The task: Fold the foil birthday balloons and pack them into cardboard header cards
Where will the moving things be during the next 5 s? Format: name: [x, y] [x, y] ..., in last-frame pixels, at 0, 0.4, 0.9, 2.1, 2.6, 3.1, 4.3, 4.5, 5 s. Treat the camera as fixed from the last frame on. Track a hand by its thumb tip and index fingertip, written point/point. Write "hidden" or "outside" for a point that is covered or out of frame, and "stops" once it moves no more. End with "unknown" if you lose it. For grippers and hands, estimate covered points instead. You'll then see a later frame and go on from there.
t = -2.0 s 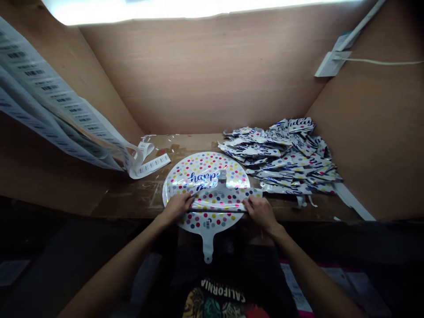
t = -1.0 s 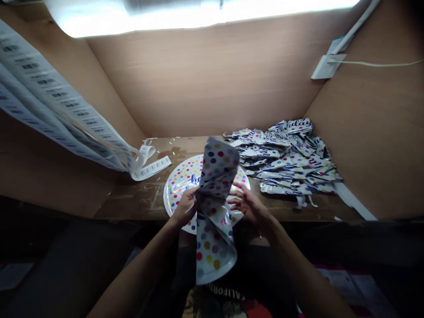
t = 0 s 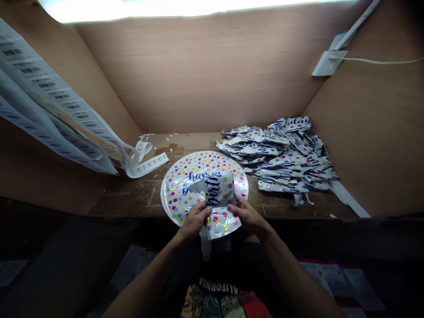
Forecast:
polka-dot foil birthday balloon: [219, 203] [225, 231] [223, 218] hidden hidden hidden hidden hidden hidden
polka-dot foil birthday balloon: [197, 179] [197, 179] [197, 179] [199, 168] [202, 169] [216, 176] [236, 194] [227, 176] [212, 208]
left hand: [215, 209]/[216, 211] [224, 212]/[216, 219] [215, 201]/[211, 210] [185, 163]/[188, 165] [189, 176]/[184, 169] [186, 171]/[180, 168] [207, 187]/[203, 188] [192, 185]/[190, 186] [186, 218]/[194, 217]
right hand: [227, 206]/[223, 198] [226, 216]/[225, 217] [230, 197]/[234, 207] unknown

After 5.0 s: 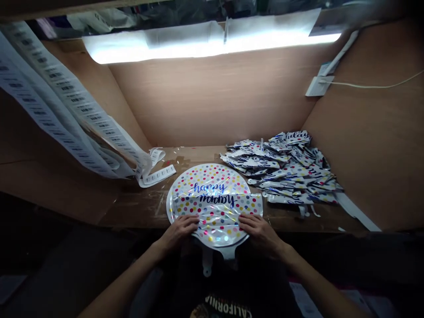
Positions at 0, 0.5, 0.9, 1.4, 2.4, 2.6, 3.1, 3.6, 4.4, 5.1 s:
polka-dot foil birthday balloon: [219, 216] [226, 208] [234, 213] [244, 243] [225, 250] [232, 216] hidden hidden hidden hidden
polka-dot foil birthday balloon: [208, 185] [208, 185] [208, 185] [208, 185] [208, 185] [208, 185] [208, 185] [207, 199] [201, 199] [210, 185]
left hand: [193, 229]/[200, 228] [217, 206]/[214, 199] [229, 205]/[226, 211] [241, 237]/[236, 236] [224, 228]/[220, 236] [210, 219]/[208, 225] [186, 235]/[194, 236] [192, 224]/[189, 228] [183, 214]/[187, 200] [192, 189]/[191, 180]
right hand: [245, 227]/[237, 225] [243, 208]/[247, 210] [242, 204]/[235, 202] [248, 215]/[249, 216] [231, 235]/[229, 238] [246, 203]/[246, 206] [243, 213]/[238, 206] [227, 235]/[227, 236] [218, 190]/[224, 193] [238, 183]/[240, 185]

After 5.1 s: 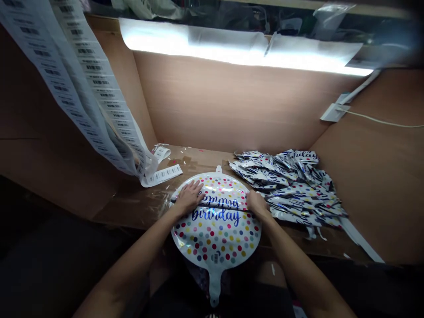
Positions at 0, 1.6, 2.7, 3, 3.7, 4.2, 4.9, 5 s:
polka-dot foil birthday balloon: [219, 192] [221, 213] [232, 243] [232, 227] [232, 246] hidden hidden hidden
polka-dot foil birthday balloon: [216, 228] [216, 228] [216, 228] [216, 228] [216, 228] [216, 228] [221, 198] [219, 197]
left hand: [200, 193]/[200, 184] [198, 222]/[200, 224] [227, 205]/[226, 209] [236, 230]/[230, 230] [237, 222]/[231, 231] [216, 239]/[224, 225] [212, 221]/[216, 206] [196, 225]/[206, 210]
right hand: [247, 193]/[248, 196] [253, 231]/[250, 233] [249, 218]/[246, 218] [249, 214]/[242, 212] [246, 229]/[244, 230] unknown

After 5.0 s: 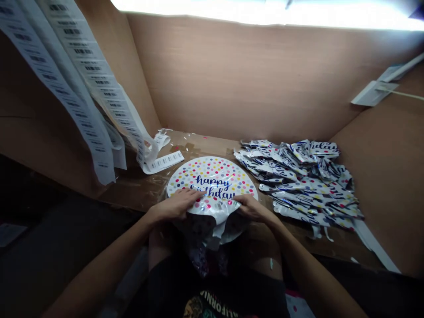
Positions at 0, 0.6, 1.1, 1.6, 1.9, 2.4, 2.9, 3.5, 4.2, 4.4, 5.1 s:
polka-dot foil birthday balloon: [212, 190] [209, 181] [211, 180] [232, 189] [239, 213] [241, 199] [223, 210] [249, 213] [242, 232] [240, 225] [266, 201]
left hand: [192, 214]/[203, 199] [187, 174]/[182, 181] [185, 177]/[185, 174] [198, 179]/[192, 171] [220, 198]/[213, 186] [208, 200]/[209, 203] [195, 202]/[193, 206] [235, 207]/[233, 204] [233, 231]/[230, 228] [226, 225]/[225, 220] [215, 216]/[215, 221]
right hand: [236, 206]/[238, 212] [237, 190]/[241, 194] [244, 181]/[246, 185] [268, 198]/[271, 201] [276, 226]/[279, 231] [267, 200]/[260, 193] [248, 214]/[250, 221] [250, 212]/[245, 206] [247, 209]/[240, 204] [244, 224]/[237, 217] [270, 192]/[268, 194]

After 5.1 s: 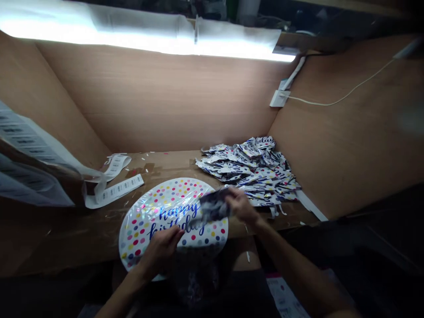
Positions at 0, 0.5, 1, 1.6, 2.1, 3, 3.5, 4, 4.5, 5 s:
polka-dot foil birthday balloon: [174, 221] [179, 216] [175, 213] [175, 215] [178, 197] [206, 226] [204, 214] [195, 224] [200, 223] [202, 242]
left hand: [183, 236]/[185, 241] [189, 229]/[190, 220] [182, 211]/[177, 222] [135, 236]/[143, 238] [144, 192]/[137, 189] [188, 215]/[178, 207] [172, 224]/[175, 226] [165, 233]/[164, 236] [200, 220]/[197, 224] [192, 229]/[192, 229]
right hand: [226, 194]/[225, 196] [223, 188]/[222, 187] [197, 237]/[194, 231] [219, 227]/[207, 225] [209, 187]/[212, 188] [241, 218]/[245, 219] [229, 204]/[222, 200] [225, 219]/[227, 225] [227, 219]/[228, 214] [214, 230]/[212, 229]

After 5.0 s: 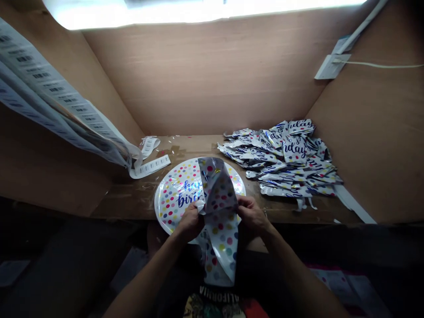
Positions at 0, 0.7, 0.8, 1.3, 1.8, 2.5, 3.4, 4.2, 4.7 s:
polka-dot foil birthday balloon: [219, 216] [224, 218] [221, 230] [221, 228] [356, 138] hidden hidden hidden hidden
polka-dot foil birthday balloon: [188, 193] [188, 193] [188, 193] [188, 193] [188, 193] [201, 189] [192, 180] [207, 179] [228, 204]
left hand: [211, 205]/[211, 204] [215, 221]/[217, 216] [208, 225]/[212, 226] [222, 214]/[219, 222] [195, 227]/[206, 217] [204, 195]/[200, 206] [172, 193]/[169, 187] [186, 179]/[182, 172] [212, 190]/[205, 184]
right hand: [232, 208]/[230, 208] [232, 215]/[229, 210] [234, 217]/[236, 219] [227, 217]/[226, 219] [394, 136]/[371, 138] [222, 212]/[216, 206] [228, 188]/[228, 184] [241, 176]/[244, 179] [283, 224]/[274, 204]

